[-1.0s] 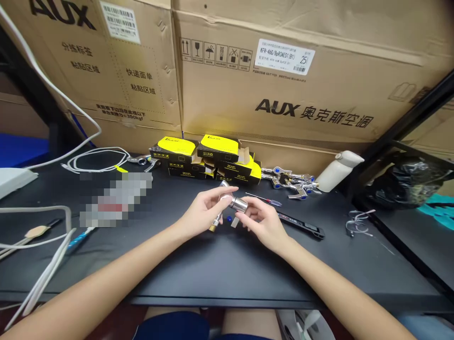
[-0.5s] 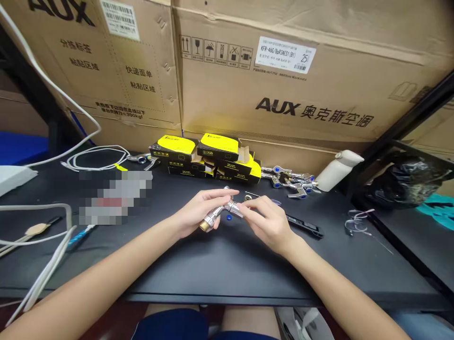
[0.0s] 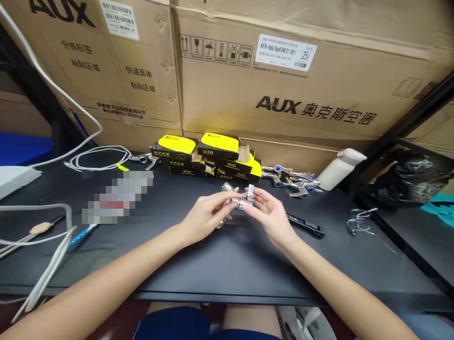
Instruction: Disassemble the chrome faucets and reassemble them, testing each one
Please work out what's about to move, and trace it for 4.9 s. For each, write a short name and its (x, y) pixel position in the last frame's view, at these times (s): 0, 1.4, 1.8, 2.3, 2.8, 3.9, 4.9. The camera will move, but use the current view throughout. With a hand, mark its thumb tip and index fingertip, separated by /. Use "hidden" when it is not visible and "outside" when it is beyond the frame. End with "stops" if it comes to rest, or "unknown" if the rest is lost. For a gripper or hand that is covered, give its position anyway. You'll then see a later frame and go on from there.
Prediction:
short chrome faucet body: (223, 204) (206, 197) (202, 179) (191, 180) (183, 189) stops
chrome faucet lever handle: (247, 199) (254, 195) (253, 198) (249, 198) (235, 201) (225, 195) (238, 221)
yellow valve cartridge: hidden (244, 191) (242, 197) (240, 196) (226, 200) hidden (227, 208)
red and blue screwdriver: hidden hidden hidden hidden hidden (272, 193) (276, 221)
left hand: (236, 207)/(243, 199) (217, 180)/(222, 184) (206, 187)/(202, 173) (196, 189)/(192, 183) (234, 210)/(236, 199) (230, 203)/(232, 190) (233, 222)/(250, 205)
right hand: (244, 209)/(246, 190) (255, 194)/(254, 187) (250, 201)/(254, 191) (247, 206)/(249, 191) (246, 207)/(243, 192) (272, 196)/(265, 196) (287, 234)/(276, 227)

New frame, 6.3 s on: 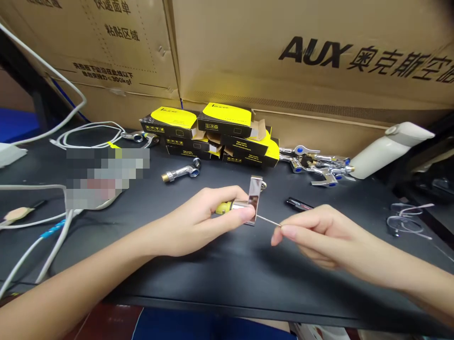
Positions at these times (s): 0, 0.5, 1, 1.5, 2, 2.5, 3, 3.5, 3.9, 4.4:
chrome faucet lever handle: (251, 205) (250, 205) (252, 207) (249, 206) (247, 204) (248, 204) (250, 209) (247, 203) (233, 180) (222, 173)
yellow valve cartridge: (224, 208) (222, 206) (224, 208) hidden hidden hidden (224, 209) (220, 201) (217, 195) (212, 185)
red and blue screwdriver: (280, 225) (293, 227) (298, 230) (299, 231) (297, 229) (293, 228) (291, 227) (297, 225) (282, 215) (268, 207)
left hand: (255, 210)/(248, 223) (253, 205)/(247, 229) (258, 210)/(252, 230) (254, 207)/(249, 226) (252, 204)/(241, 224) (251, 205)/(248, 226) (256, 210)/(242, 230) (253, 203)/(242, 223) (231, 174)/(253, 191) (227, 168)/(234, 180)
right hand: (286, 233)/(274, 251) (295, 229)/(294, 239) (297, 232)/(291, 237) (301, 236)/(290, 232) (303, 234)/(297, 235) (294, 233)/(291, 236) (299, 232)/(292, 233) (294, 229)/(293, 231) (273, 215)/(269, 217) (270, 208)/(262, 209)

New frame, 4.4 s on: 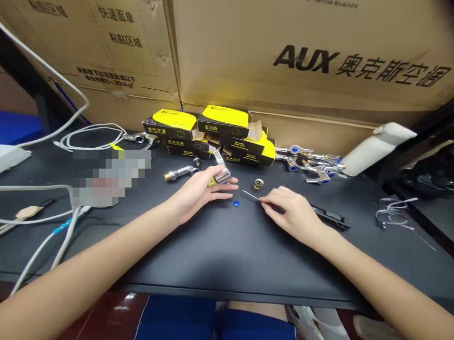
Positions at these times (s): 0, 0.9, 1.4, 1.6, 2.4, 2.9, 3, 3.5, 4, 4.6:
chrome faucet lever handle: (222, 171) (231, 180) (209, 162) (209, 162) (221, 167) (239, 180) (242, 185) (268, 189) (265, 175) (258, 179)
yellow valve cartridge: (212, 182) (220, 192) (203, 176) (203, 175) (216, 180) (233, 195) (233, 194) (232, 188) (217, 174) (216, 170)
small silver screw: hidden (241, 193) (243, 198) (244, 200) (247, 209) stops
left hand: (226, 167)/(233, 177) (234, 176)/(243, 186) (210, 159)/(219, 168) (209, 158)/(219, 167) (221, 171)/(226, 177) (244, 187)/(243, 183) (246, 195)/(244, 186) (244, 191)/(242, 197) (226, 178)/(227, 175) (220, 173)/(222, 164)
right hand: (266, 204)/(260, 205) (246, 197)/(242, 198) (239, 207)/(237, 210) (242, 206)/(239, 208) (258, 188)/(254, 181) (266, 180)/(263, 174) (267, 177)/(260, 178) (267, 182)/(263, 179) (266, 178)/(265, 163) (256, 188)/(257, 174)

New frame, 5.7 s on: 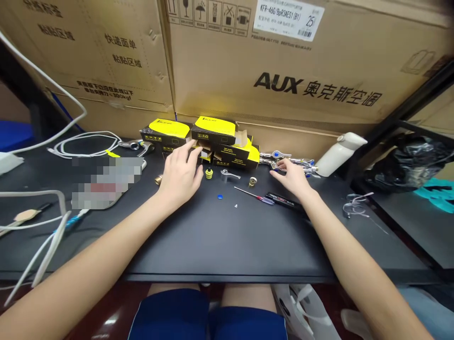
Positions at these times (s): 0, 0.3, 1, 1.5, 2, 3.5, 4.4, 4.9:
black utility knife: (285, 202) (285, 202) (285, 202) (285, 202) (294, 206) (258, 210) (257, 216) (253, 212)
long bent chrome faucet body: (275, 166) (278, 167) (290, 156) (223, 183) (211, 180) stops
chrome lever handle with cartridge: hidden hidden (311, 155) (242, 187) (227, 178) (233, 194) (227, 193) (231, 193)
small blue handle cap: hidden hidden (314, 153) (273, 161) (228, 171) (238, 192) (232, 189) (236, 190)
left hand: (201, 167)/(203, 148) (205, 170)/(205, 152) (210, 172)/(211, 156) (235, 196)/(237, 194) (220, 169)/(225, 182) (230, 196)/(231, 187) (227, 187)/(227, 182) (230, 193)/(229, 186)
right hand: (273, 171)/(277, 166) (273, 170)/(273, 165) (308, 154)/(303, 154) (248, 187)/(241, 188) (283, 204)/(284, 198) (248, 203)/(246, 194) (242, 199)/(242, 195) (245, 202)/(244, 196)

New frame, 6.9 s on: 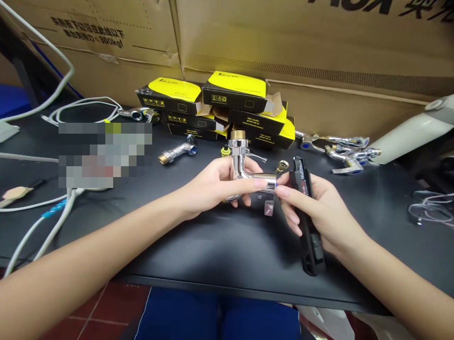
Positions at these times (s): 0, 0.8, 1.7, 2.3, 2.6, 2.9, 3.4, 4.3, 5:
black utility knife: (307, 215) (279, 187) (345, 178) (369, 193) stops
long bent chrome faucet body: (240, 166) (186, 135) (241, 158) (253, 172) (256, 165) (241, 166) (240, 164) (190, 130) (206, 162)
chrome lever handle with cartridge: (268, 189) (213, 124) (273, 174) (282, 167) (287, 169) (269, 163) (269, 159) (261, 163) (279, 152)
left hand: (270, 184)/(260, 178) (208, 116)/(209, 120) (259, 180)/(261, 167) (263, 190)/(262, 177) (272, 187)/(270, 179) (255, 153)/(259, 172) (257, 155)/(254, 171) (196, 119)/(199, 134) (210, 170)/(198, 176)
right hand: (275, 187)/(276, 186) (249, 185)/(253, 187) (322, 171)/(319, 173) (278, 166)/(269, 170) (279, 178)/(274, 169) (285, 184)/(261, 190) (277, 186)/(267, 172) (252, 165)/(251, 163) (286, 151)/(283, 148)

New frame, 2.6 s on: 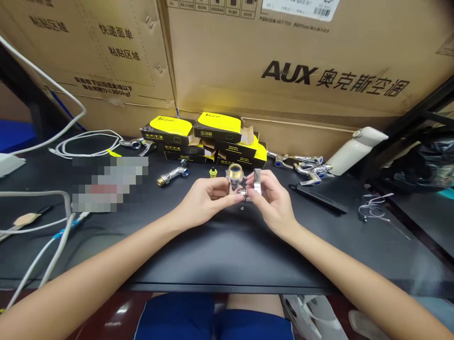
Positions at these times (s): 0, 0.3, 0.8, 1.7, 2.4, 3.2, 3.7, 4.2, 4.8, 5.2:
red and blue screwdriver: (265, 200) (265, 200) (265, 200) (265, 200) (265, 200) (265, 200) (276, 188) (284, 198) (297, 216) (295, 217)
long bent chrome faucet body: (233, 183) (224, 185) (223, 183) (186, 159) (198, 183) (185, 190) stops
chrome lever handle with cartridge: (254, 185) (244, 181) (243, 178) (241, 181) (252, 173) (235, 194) (240, 204) (239, 205) (238, 208) (238, 212)
left hand: (244, 198)/(245, 192) (233, 175)/(238, 188) (234, 176)/(234, 188) (190, 152)/(192, 162) (201, 189)/(192, 194) (239, 202)/(245, 192) (243, 206)/(253, 190) (244, 203)/(257, 190) (241, 202)/(256, 192) (236, 199)/(254, 194)
right hand: (249, 192)/(246, 185) (256, 195)/(239, 201) (250, 198)/(242, 188) (234, 182)/(233, 181) (256, 172)/(256, 169) (250, 203)/(250, 183) (277, 197)/(274, 194) unknown

